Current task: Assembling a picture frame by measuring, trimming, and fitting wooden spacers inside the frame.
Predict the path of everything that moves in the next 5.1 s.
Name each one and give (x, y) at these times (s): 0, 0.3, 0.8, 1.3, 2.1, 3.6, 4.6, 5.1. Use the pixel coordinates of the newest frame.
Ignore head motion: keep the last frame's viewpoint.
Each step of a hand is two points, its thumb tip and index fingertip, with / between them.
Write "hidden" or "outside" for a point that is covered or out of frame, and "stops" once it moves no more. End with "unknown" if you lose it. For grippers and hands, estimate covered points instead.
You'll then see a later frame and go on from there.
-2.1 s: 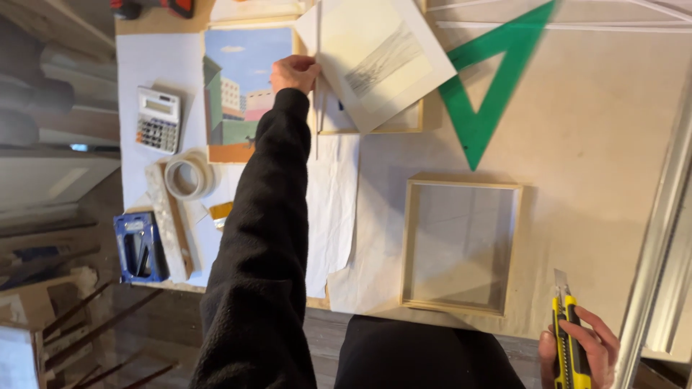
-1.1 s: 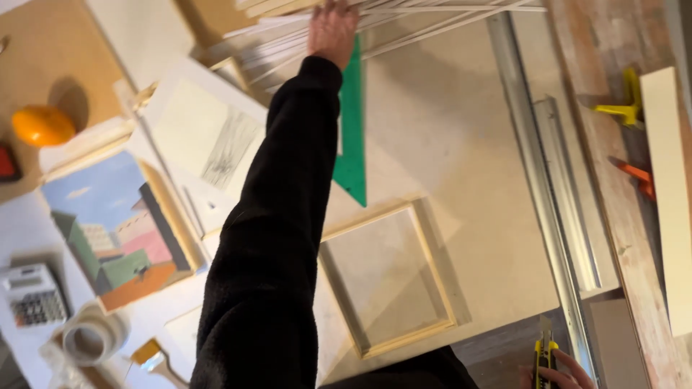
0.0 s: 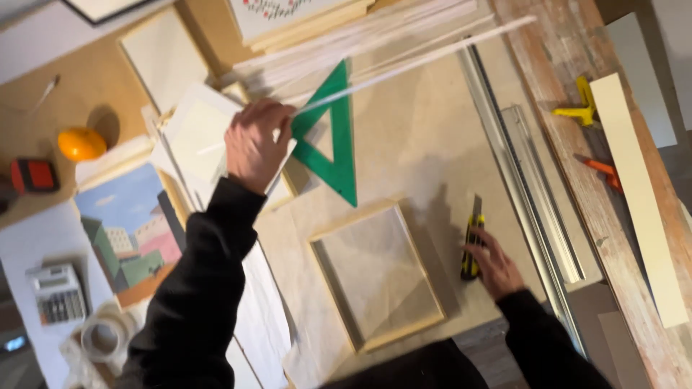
yellow and black utility knife: (472, 242) (478, 233) (480, 242) (480, 242) (480, 242) (463, 234) (458, 383) (452, 381)
long white spacer strip: (368, 83) (416, 187) (461, 282) (512, 307) (497, 305) (482, 306) (471, 310) (473, 309)
left hand: (289, 120)/(294, 113) (312, 234)/(321, 224) (415, 309)/(414, 296) (442, 339)/(439, 327) (422, 343)/(417, 328) (414, 334)/(418, 324) (413, 330)/(422, 327) (412, 328)/(423, 328)
right hand: (476, 255)/(464, 246) (486, 245)/(475, 234) (508, 272)/(488, 246) (544, 309)/(530, 300) (544, 315)/(517, 303) (472, 225)/(457, 226) (448, 384)/(457, 377) (443, 379)/(448, 372)

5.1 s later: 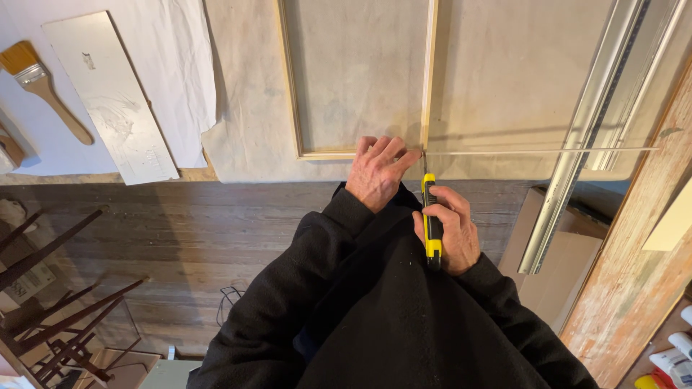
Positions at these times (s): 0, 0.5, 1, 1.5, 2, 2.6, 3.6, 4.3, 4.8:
yellow and black utility knife: (431, 216) (430, 216) (429, 218) (429, 217) (432, 222) (531, 306) (429, 231) (431, 233) (427, 225)
long white spacer strip: (481, 152) (480, 153) (480, 153) (481, 153) (483, 154) (502, 166) (477, 174) (473, 176) (468, 173)
left hand: (406, 152)/(419, 155) (409, 152)/(419, 156) (408, 155)/(417, 155) (407, 155)/(420, 154) (408, 153)/(419, 152) (413, 176)/(421, 173) (413, 181)/(419, 177) stops
right hand: (418, 212)/(429, 207) (417, 211)/(427, 205) (416, 211)/(425, 205) (415, 210)/(424, 205) (416, 212)/(425, 206) (520, 330)/(514, 254) (422, 235)/(432, 205) (425, 239)/(436, 210) (423, 233)/(431, 205)

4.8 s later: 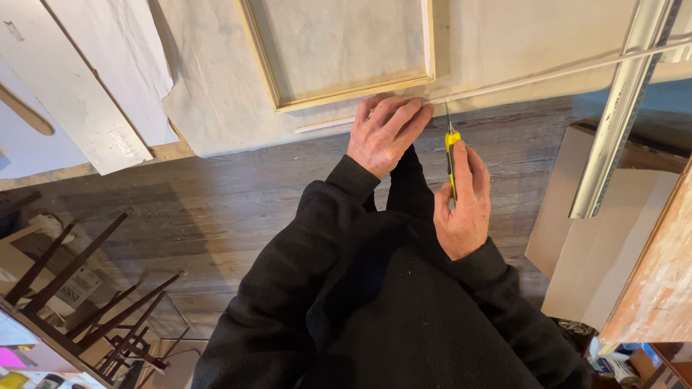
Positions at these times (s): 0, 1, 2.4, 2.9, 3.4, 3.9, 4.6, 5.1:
yellow and black utility knife: (453, 162) (449, 163) (442, 156) (446, 147) (449, 143) stops
long white spacer strip: (502, 85) (498, 92) (504, 92) (529, 85) (529, 79) (527, 74) (531, 77) (605, 67)
left hand: (422, 114)/(432, 109) (421, 118)/(431, 112) (422, 118)/(435, 110) (421, 125)/(444, 106) (415, 126)/(457, 109) (412, 123)/(455, 103) (414, 118)/(450, 92) (413, 100)/(418, 106)
right hand: (450, 183)/(456, 143) (445, 181)/(455, 146) (435, 175)/(455, 135) (437, 163)/(451, 141) stops

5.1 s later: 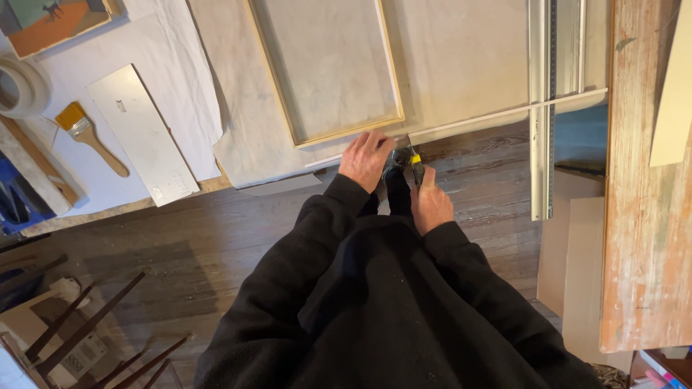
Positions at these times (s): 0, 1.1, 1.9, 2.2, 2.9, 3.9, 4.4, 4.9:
yellow and black utility knife: (417, 170) (392, 23) outside outside (389, 53) hidden hidden hidden
long white spacer strip: (506, 112) outside outside outside stops
short white spacer strip piece: (357, 152) (345, 220) (355, 237) (332, 165) (309, 212) (110, 368) (124, 368) (105, 388)
left hand: (385, 142)/(390, 145) (362, 202)/(364, 200) (355, 233)/(349, 227) (339, 162)/(331, 151) (284, 183)/(289, 165) (100, 360)/(97, 351) (113, 348)/(112, 335) (101, 352)/(102, 338)
right hand: (415, 187)/(423, 171) (408, 20)/(394, 10) (212, 9)/outside outside (286, 136)/(276, 130) (83, 345)/(81, 335) (80, 339)/(85, 330) (44, 368)/(43, 360)

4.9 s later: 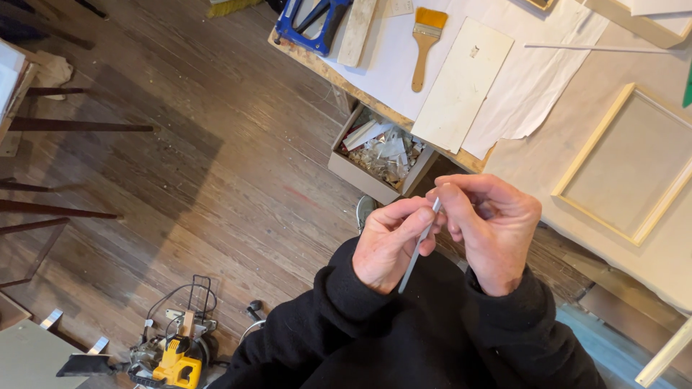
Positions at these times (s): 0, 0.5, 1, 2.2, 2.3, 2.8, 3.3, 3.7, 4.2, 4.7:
short white spacer strip piece: (418, 243) (418, 234) (417, 237) (399, 220) (389, 218) (354, 214) (282, 202) (194, 272) (198, 292) (243, 246)
left hand: (427, 210)/(436, 199) (421, 205)/(429, 195) (423, 207)/(432, 195) (399, 198)/(405, 185) (391, 198)/(394, 186) (356, 194)/(358, 184) (268, 194)/(266, 188) (163, 278)/(160, 277) (170, 296)/(167, 294) (256, 243)/(251, 239)
right hand: (442, 186)/(442, 178) (453, 180)/(440, 172) (444, 182)/(439, 174) (417, 177)/(417, 167) (408, 173)/(405, 168) (362, 176)/(364, 170) (349, 178)/(348, 174) (337, 185)/(334, 182) (363, 174)/(368, 173) (382, 207)/(383, 204)

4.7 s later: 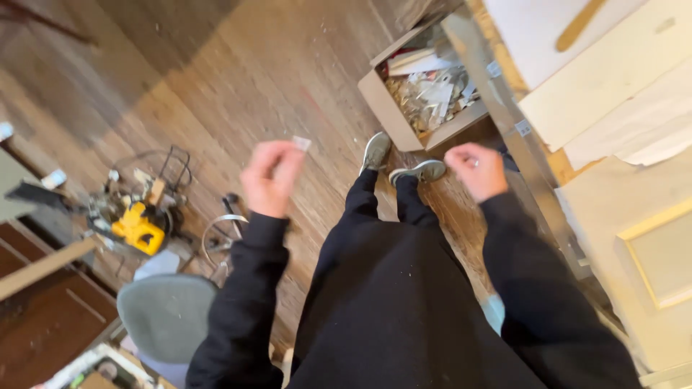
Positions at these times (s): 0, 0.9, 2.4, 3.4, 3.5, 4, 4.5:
short white spacer strip piece: (287, 153) (657, 298) (647, 262) (631, 253) (632, 252) (624, 251) (635, 258)
left hand: (302, 155)/(298, 148) (670, 328)/(685, 328) (673, 279)/(660, 282) (648, 268)/(641, 272) (647, 268)/(641, 271) (637, 268)/(630, 268) (651, 239)/(650, 241)
right hand: (452, 157)/(453, 153) (689, 352)/outside (639, 290)/(659, 284) (636, 288)/(643, 279) (636, 288)/(645, 279) (633, 289)/(638, 281) (633, 288)/(639, 282)

